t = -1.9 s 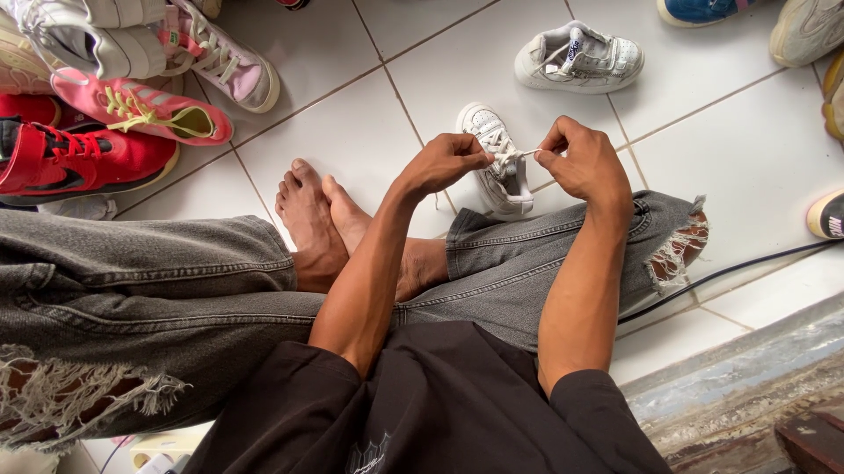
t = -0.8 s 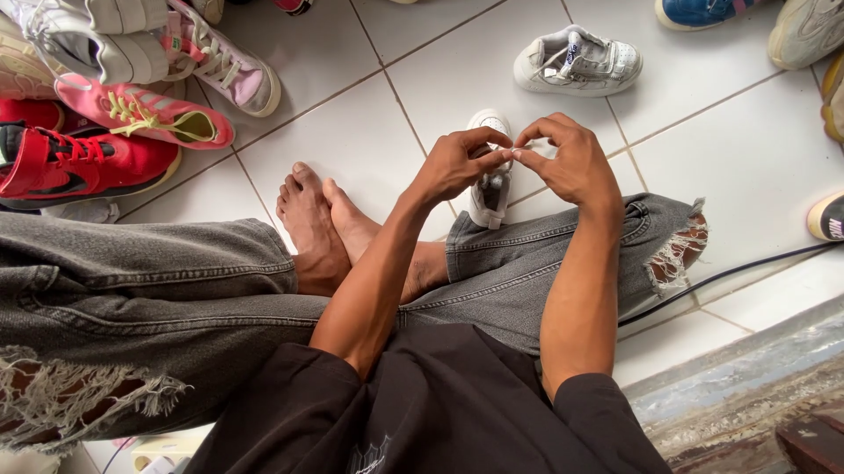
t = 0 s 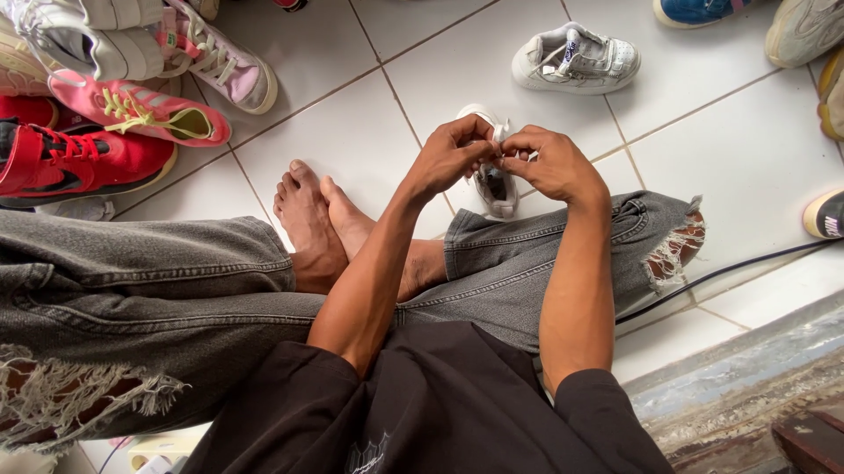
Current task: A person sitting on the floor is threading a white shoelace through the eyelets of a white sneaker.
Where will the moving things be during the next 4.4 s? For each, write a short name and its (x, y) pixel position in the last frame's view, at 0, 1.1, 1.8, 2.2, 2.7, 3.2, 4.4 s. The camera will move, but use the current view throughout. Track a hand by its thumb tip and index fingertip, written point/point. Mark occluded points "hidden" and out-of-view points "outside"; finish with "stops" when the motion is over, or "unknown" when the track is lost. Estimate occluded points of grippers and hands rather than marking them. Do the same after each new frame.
right hand: (499, 162)/(504, 161) (480, 172)/(491, 169) (495, 172)/(502, 169) (508, 161)/(515, 168) (522, 152)/(521, 155) (513, 155)/(513, 155) (507, 161)/(507, 151)

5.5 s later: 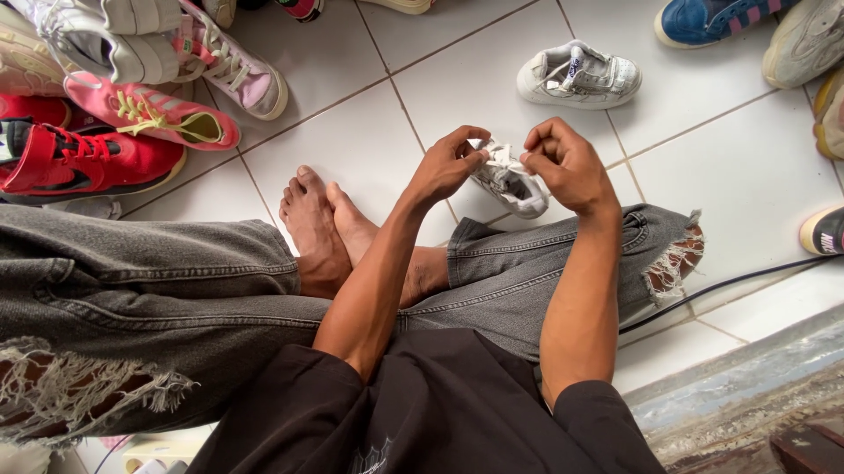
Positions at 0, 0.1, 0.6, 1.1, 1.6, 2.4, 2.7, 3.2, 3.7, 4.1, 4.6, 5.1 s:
small white sneaker with laces: (505, 178) (510, 177) (510, 173) (510, 166) (501, 167) (498, 154) stops
left hand: (481, 155)/(486, 137) (482, 153)/(487, 134) (482, 154)/(486, 136) (505, 172)/(509, 176) (478, 165)/(481, 162) (489, 181)/(475, 152) (484, 150)/(478, 148) (487, 130)/(493, 126) (501, 135)/(498, 136) (511, 158)/(519, 154) (503, 140)/(497, 132) (509, 156)/(510, 144)
right hand: (529, 162)/(526, 150) (524, 171)/(521, 163) (529, 186)/(534, 191) (521, 145)/(525, 158) (511, 189)/(525, 164) (518, 180)/(528, 146) (516, 156)/(531, 142) (510, 144)/(510, 139) (510, 149)/(510, 145) (515, 150)/(524, 158) (513, 152)/(515, 142) (523, 149)/(521, 143)

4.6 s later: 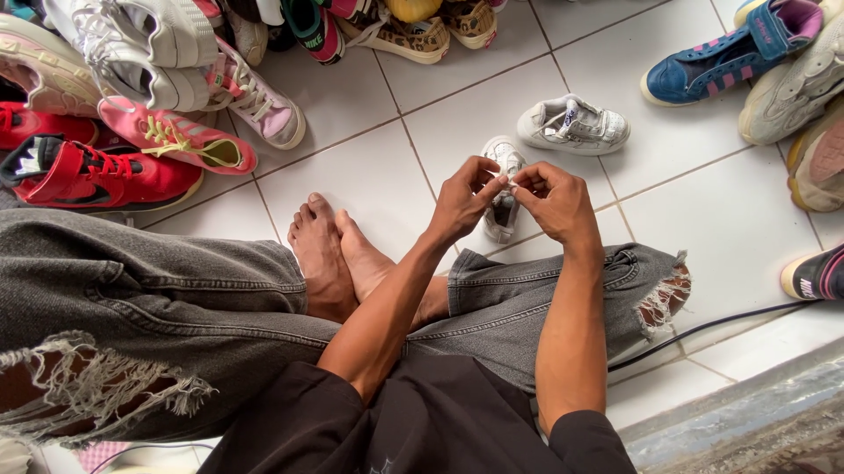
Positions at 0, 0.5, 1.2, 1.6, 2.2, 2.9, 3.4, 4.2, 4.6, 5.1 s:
small white sneaker with laces: (501, 188) (502, 187) (495, 215) (491, 209) (494, 210) (492, 211) (489, 210) (490, 209) (491, 210) (490, 197)
left hand: (504, 179)/(499, 172) (509, 194)/(510, 183) (496, 196)/(499, 201) (483, 189)/(489, 175) (488, 187)/(488, 181) (486, 187)/(485, 183) (489, 186)/(491, 182) (472, 177)/(469, 174) (476, 197)/(478, 192) (479, 204)/(467, 178)
right hand: (513, 190)/(515, 181) (522, 188)/(521, 183) (509, 204)/(511, 193) (511, 210)/(524, 213) (520, 207)/(525, 203) (508, 218)/(524, 220) (511, 209)/(516, 222) (529, 187)/(528, 201) (525, 204)/(519, 207) (513, 203)/(529, 192)

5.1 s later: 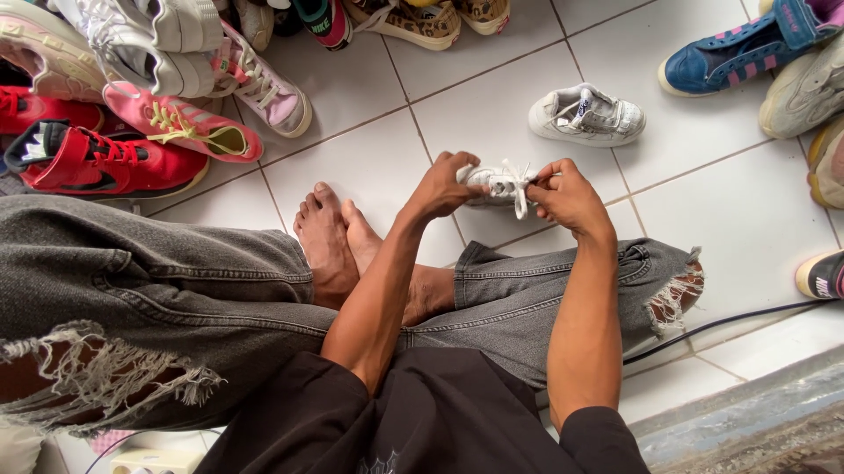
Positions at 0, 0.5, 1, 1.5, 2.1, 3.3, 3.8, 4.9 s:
small white sneaker with laces: (501, 186) (511, 162) (505, 162) (501, 166) (505, 188) stops
small white sneaker with blue tongue label: (587, 117) (587, 117) (587, 117) (587, 117) (587, 117) (564, 146) (561, 145) (570, 147)
loose white shoelace: hidden hidden hidden hidden hidden (549, 135) (525, 156) (531, 155)
left hand: (489, 193)/(477, 165) (491, 166)/(492, 136) (487, 164)/(484, 139) (480, 159)/(476, 136) (477, 131)/(476, 109) (539, 112)/(537, 128) (537, 136)/(532, 123) (553, 127)/(539, 107)
right hand: (524, 192)/(540, 180) (545, 168)/(555, 154) (540, 169)/(547, 150) (537, 165)/(538, 153) (515, 191)/(512, 170) (551, 149)/(585, 150) (552, 160)/(559, 137) (585, 151)/(579, 160)

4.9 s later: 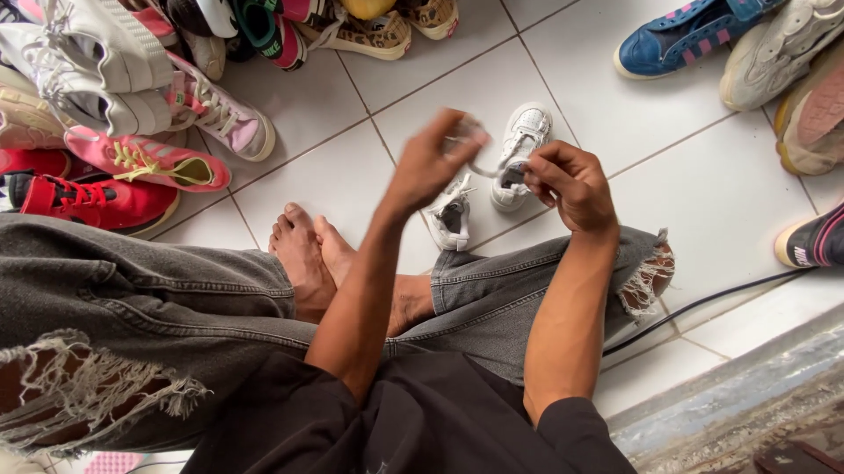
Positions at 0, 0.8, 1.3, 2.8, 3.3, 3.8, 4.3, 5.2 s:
small white sneaker with blue tongue label: (520, 155) (520, 155) (520, 155) (505, 187) (502, 185) stops
loose white shoelace: (480, 169) (467, 124) (484, 144) (404, 131) (408, 136) (415, 166) (422, 178) (439, 166)
left hand: (495, 141)/(482, 121) (412, 101)/(413, 103) (484, 147)/(483, 142) (436, 146)/(440, 143) (453, 174)/(449, 175) (463, 208)/(464, 193) (434, 174)/(434, 181) (406, 146)/(411, 155)
right hand: (533, 160)/(529, 169) (538, 158)/(532, 156) (522, 159)/(519, 159) (533, 163)/(567, 158) (519, 164)/(543, 154) (510, 169)/(538, 163) (507, 166)/(536, 155) (486, 171)/(483, 179)

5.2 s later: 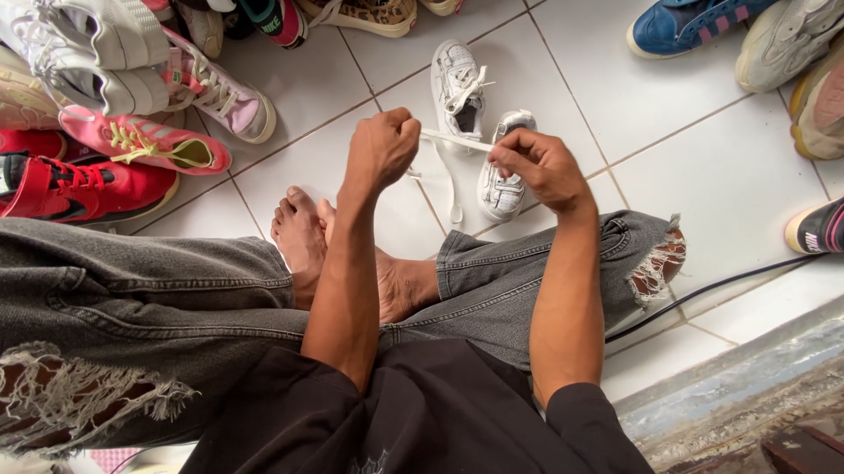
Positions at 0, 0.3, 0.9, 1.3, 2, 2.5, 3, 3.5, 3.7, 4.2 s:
small white sneaker with blue tongue label: (505, 166) (505, 166) (505, 166) (505, 166) (506, 163) (506, 162) (508, 162) (496, 171) (488, 175) (479, 169)
loose white shoelace: (446, 147) (447, 183) (425, 158) (423, 161) (425, 165) (425, 163) (423, 161) (419, 162) (415, 164) (405, 158)
left hand: (412, 127)/(416, 136) (478, 168)/(489, 158) (499, 178)/(497, 178) (486, 184)/(482, 188) (493, 189)/(485, 193) (498, 186)/(482, 186) (496, 173)/(483, 179) (499, 151)/(481, 164) (472, 148)/(464, 162) (467, 153)/(456, 165)
right hand: (495, 153)/(491, 161) (488, 166)/(482, 166) (509, 175)/(501, 179) (517, 179)/(510, 179) (508, 182)/(501, 183) (513, 178)/(500, 176) (504, 180)/(503, 175) (496, 190)/(498, 186) (494, 183)/(491, 183) (488, 185)/(483, 179)

